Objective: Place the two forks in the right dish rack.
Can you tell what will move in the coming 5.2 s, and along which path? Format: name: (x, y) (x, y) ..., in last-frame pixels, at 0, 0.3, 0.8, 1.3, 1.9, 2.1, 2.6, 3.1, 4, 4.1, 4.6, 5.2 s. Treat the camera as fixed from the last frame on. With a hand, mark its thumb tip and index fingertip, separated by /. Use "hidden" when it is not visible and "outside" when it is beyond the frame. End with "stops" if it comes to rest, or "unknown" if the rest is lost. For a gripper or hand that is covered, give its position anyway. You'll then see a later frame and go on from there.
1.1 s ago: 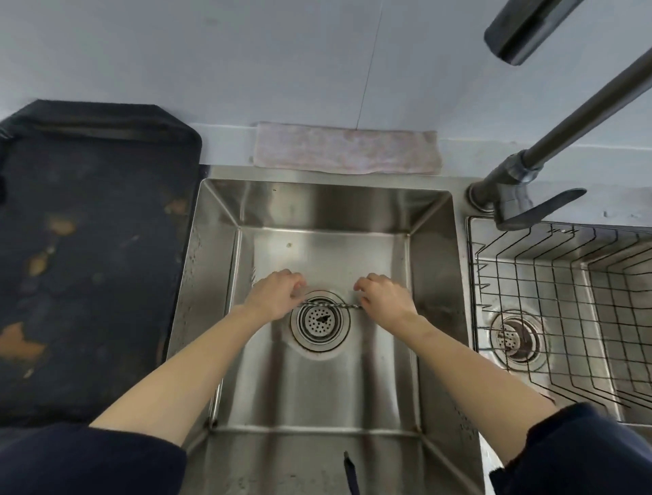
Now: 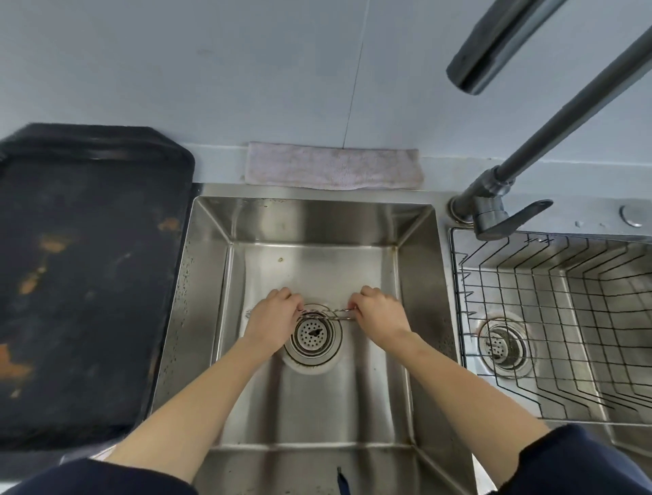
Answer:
long twisted metal fork-spoon: (324, 311) (331, 300) (396, 305) (560, 334) (583, 309) (557, 311) (532, 311) (538, 315) stops
left hand: (299, 304)/(301, 299) (299, 296)/(303, 291) (363, 299)/(361, 288) (534, 325)/(522, 312) (568, 302)/(560, 295) (544, 304)/(536, 299) (516, 303)/(512, 301) (523, 295)/(518, 290) (404, 326)/(401, 303) (378, 327)/(376, 304) (292, 335)/(294, 314) (289, 323)/(293, 305)
right hand: (360, 302)/(353, 299) (374, 296)/(360, 289) (457, 298)/(441, 288) (627, 335)/(600, 319) (642, 306)/(617, 299) (612, 308)/(592, 303) (580, 310)/(567, 304) (598, 310)/(579, 301) (512, 337)/(490, 315) (483, 335)/(464, 310) (374, 327)/(364, 306) (352, 318)/(342, 306)

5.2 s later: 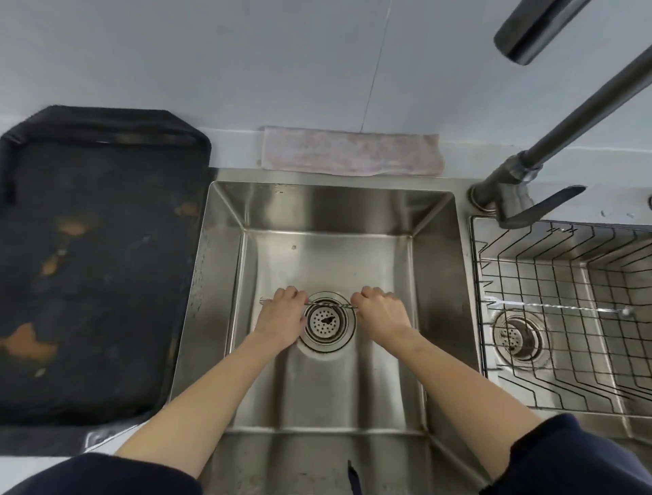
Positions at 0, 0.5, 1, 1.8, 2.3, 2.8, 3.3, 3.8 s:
long twisted metal fork-spoon: (322, 303) (323, 305) (324, 303) (361, 296) (492, 326) (588, 337) (579, 335) (559, 331)
left hand: (304, 310)/(307, 293) (305, 301)/(308, 293) (302, 295)/(307, 291) (338, 292)/(341, 281) (471, 320)/(471, 309) (575, 326)/(565, 312) (568, 329)/(557, 323) (542, 331)/(535, 328)
right hand: (367, 306)/(357, 295) (367, 306)/(355, 295) (365, 299)/(358, 292) (427, 298)/(413, 286) (582, 343)/(553, 324) outside/(648, 327) (649, 338)/(625, 329) (615, 342)/(597, 335)

